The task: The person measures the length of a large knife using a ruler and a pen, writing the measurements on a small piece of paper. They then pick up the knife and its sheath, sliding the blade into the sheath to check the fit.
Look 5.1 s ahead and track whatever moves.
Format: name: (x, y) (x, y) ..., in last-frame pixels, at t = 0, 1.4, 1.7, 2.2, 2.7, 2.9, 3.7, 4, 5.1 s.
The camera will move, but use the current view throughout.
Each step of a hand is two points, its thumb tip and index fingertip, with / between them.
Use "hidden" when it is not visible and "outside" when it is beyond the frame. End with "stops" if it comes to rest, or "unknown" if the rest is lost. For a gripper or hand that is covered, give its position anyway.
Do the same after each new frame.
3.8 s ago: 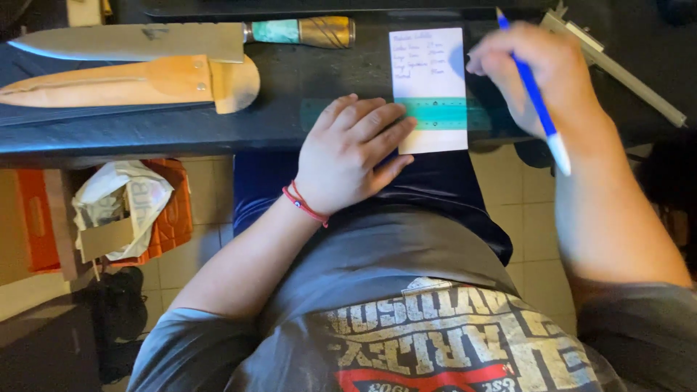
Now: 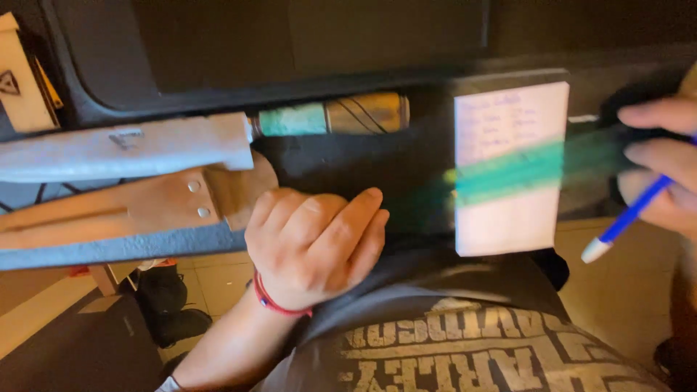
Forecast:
blue ballpoint pen with white cap: (643, 201) (581, 120) (612, 141) (616, 150) (625, 161) (629, 153) (629, 149) (635, 153) (661, 152)
translucent green ruler: (534, 166) (542, 255) (537, 248) (538, 251) (537, 251) (537, 253) stops
left hand: (382, 215)/(376, 195) (467, 281)/(478, 251) (457, 269)/(473, 249) (451, 262)/(473, 247) (450, 260)/(472, 248) (450, 263)/(470, 248) (451, 261)/(470, 251) (449, 264)/(471, 250) (453, 261)/(465, 252)
right hand: (631, 169)/(634, 154) (474, 167)/(486, 164) (470, 160)/(507, 181) (467, 164)/(505, 187) (469, 164)/(503, 191) (473, 158)/(503, 181) (474, 159)/(507, 185) (476, 161)/(509, 189) (485, 159)/(512, 180)

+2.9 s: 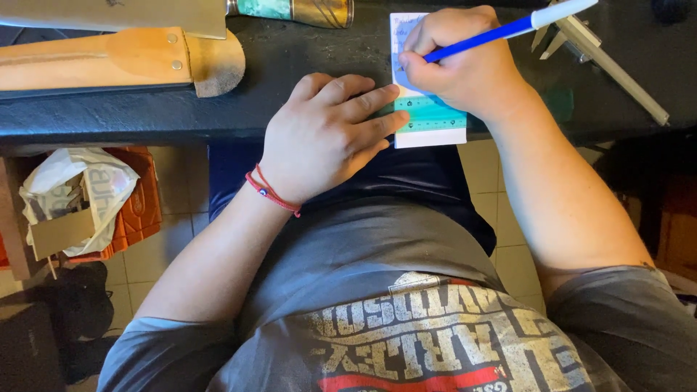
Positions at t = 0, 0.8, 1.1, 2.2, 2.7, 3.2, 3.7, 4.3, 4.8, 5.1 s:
blue ballpoint pen with white cap: (500, 34) (499, 30) (501, 29) (515, 26) (513, 26) (510, 31) (513, 28) (517, 30) (563, 42) (554, 42)
right hand: (404, 57)/(425, 71) (404, 58)/(428, 73) (406, 57)/(429, 74) (412, 56)/(431, 68) (412, 56)/(432, 72) (414, 56)/(433, 75) (411, 57)/(435, 74) (417, 59)/(440, 77) (455, 60)/(467, 52) (450, 59)/(459, 58)

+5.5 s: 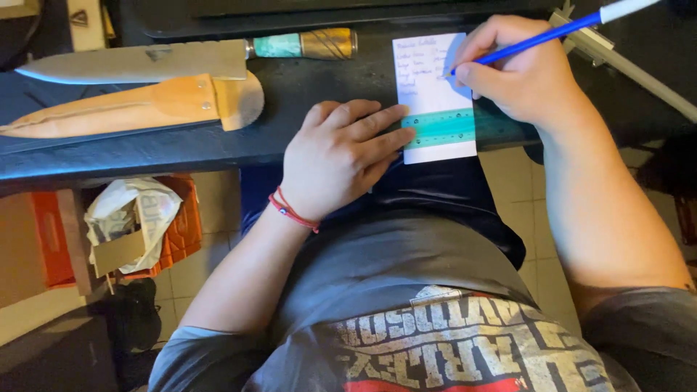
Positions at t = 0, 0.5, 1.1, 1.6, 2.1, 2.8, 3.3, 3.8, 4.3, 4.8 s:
blue ballpoint pen with white cap: (555, 34) (559, 40) (558, 43) (558, 43) (558, 44) (559, 41) (546, 47) (546, 54) (550, 49) (548, 46)
right hand: (454, 69)/(463, 68) (457, 70)/(462, 68) (456, 71)/(459, 70) (454, 72)/(460, 69) (456, 72)/(459, 69) (451, 73)/(462, 72) (444, 76)/(465, 83) (444, 79)/(465, 89) (448, 79)/(466, 84) (448, 79)/(471, 85)

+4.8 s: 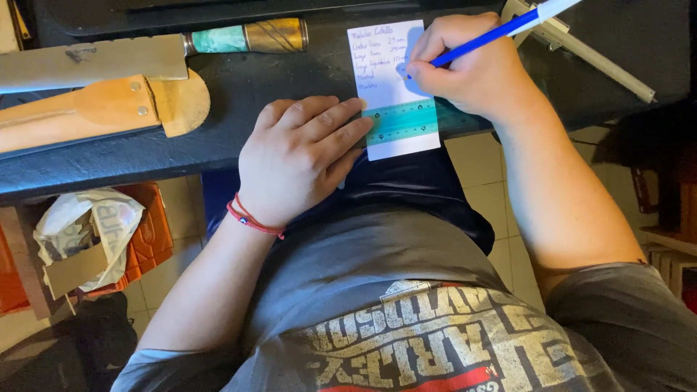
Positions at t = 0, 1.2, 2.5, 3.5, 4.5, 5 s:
blue ballpoint pen with white cap: (502, 32) (503, 32) (542, 19) (487, 121) (404, 95) (399, 95)
translucent green ruler: (418, 118) (417, 118) (412, 120) (436, 86) (356, 50) (351, 48)
left hand: (364, 142)/(371, 119) (362, 144)/(368, 119) (360, 149)/(366, 119) (277, 113)/(274, 97) (202, 71)/(191, 66) (199, 69)/(196, 66)
right hand: (406, 69)/(429, 74) (411, 67)/(429, 75) (463, 10)/(471, 37) (439, 114)/(451, 67) (354, 85)/(365, 44) (352, 84)/(360, 47)

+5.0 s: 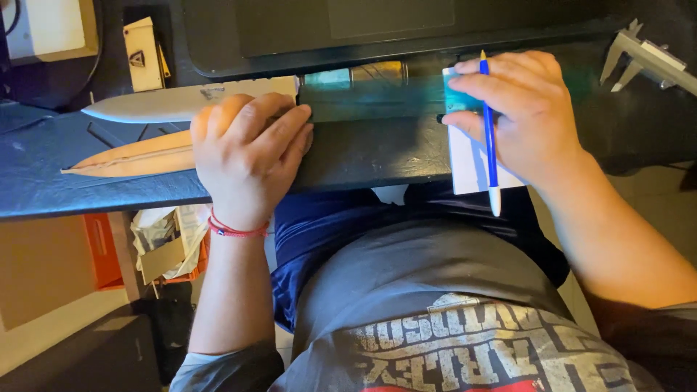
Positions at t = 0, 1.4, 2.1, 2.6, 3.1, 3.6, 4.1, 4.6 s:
blue ballpoint pen with white cap: (490, 134) (501, 136) (534, 171) (530, 173) (497, 148) (493, 146) (481, 145) (484, 134)
translucent green ruler: (449, 91) (376, 15) (358, 28) (386, 41) (433, 63) (442, 66) (461, 71) (492, 87)
left hand: (309, 111)/(309, 110) (297, 103)/(304, 105) (283, 91)/(296, 97) (290, 93)/(300, 97) (303, 104)/(308, 111) (305, 106)/(307, 111) (303, 115)/(303, 118) (304, 116)/(307, 120)
right hand: (440, 120)/(454, 88) (452, 126)/(467, 86) (480, 148)/(486, 109) (477, 160)/(486, 118) (442, 119)/(459, 97) (442, 115)/(459, 92) (438, 116)/(456, 92) (441, 117)/(464, 91)

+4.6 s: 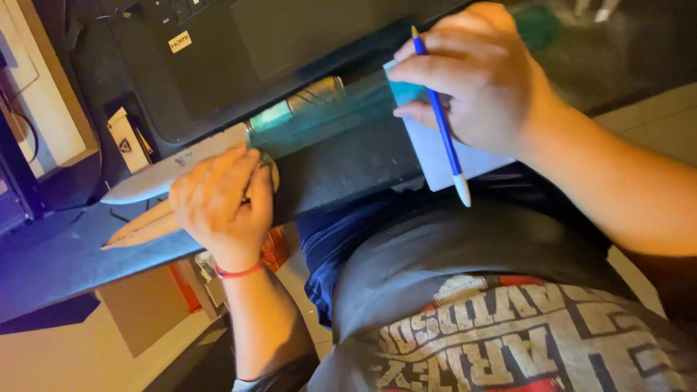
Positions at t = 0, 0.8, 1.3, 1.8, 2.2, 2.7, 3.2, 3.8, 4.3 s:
blue ballpoint pen with white cap: (440, 117) (617, 139) outside (687, 93) (645, 83) (480, 148) (505, 114) stops
translucent green ruler: (397, 87) (627, 241) outside (629, 129) (574, 105) stops
large knife with turquoise and wood handle: (218, 145) (218, 145) (218, 145) (218, 145) (218, 145) (218, 145) (214, 152) (202, 158) (313, 200)
tan leather knife sheath: (169, 215) (169, 215) (169, 215) (169, 215) (169, 215) (169, 215) (169, 215) (169, 215) (185, 218)
left hand: (252, 157)/(257, 159) (255, 203)/(257, 188) (441, 199)/(448, 183) (436, 205)/(440, 183) (334, 245)/(330, 234) (341, 266)/(341, 257) (358, 288)/(358, 280) (299, 288)/(298, 279) (214, 243)/(155, 222)
right hand: (392, 111)/(400, 81) (544, 132)/(556, 96) (675, 96)/(694, 46) unknown

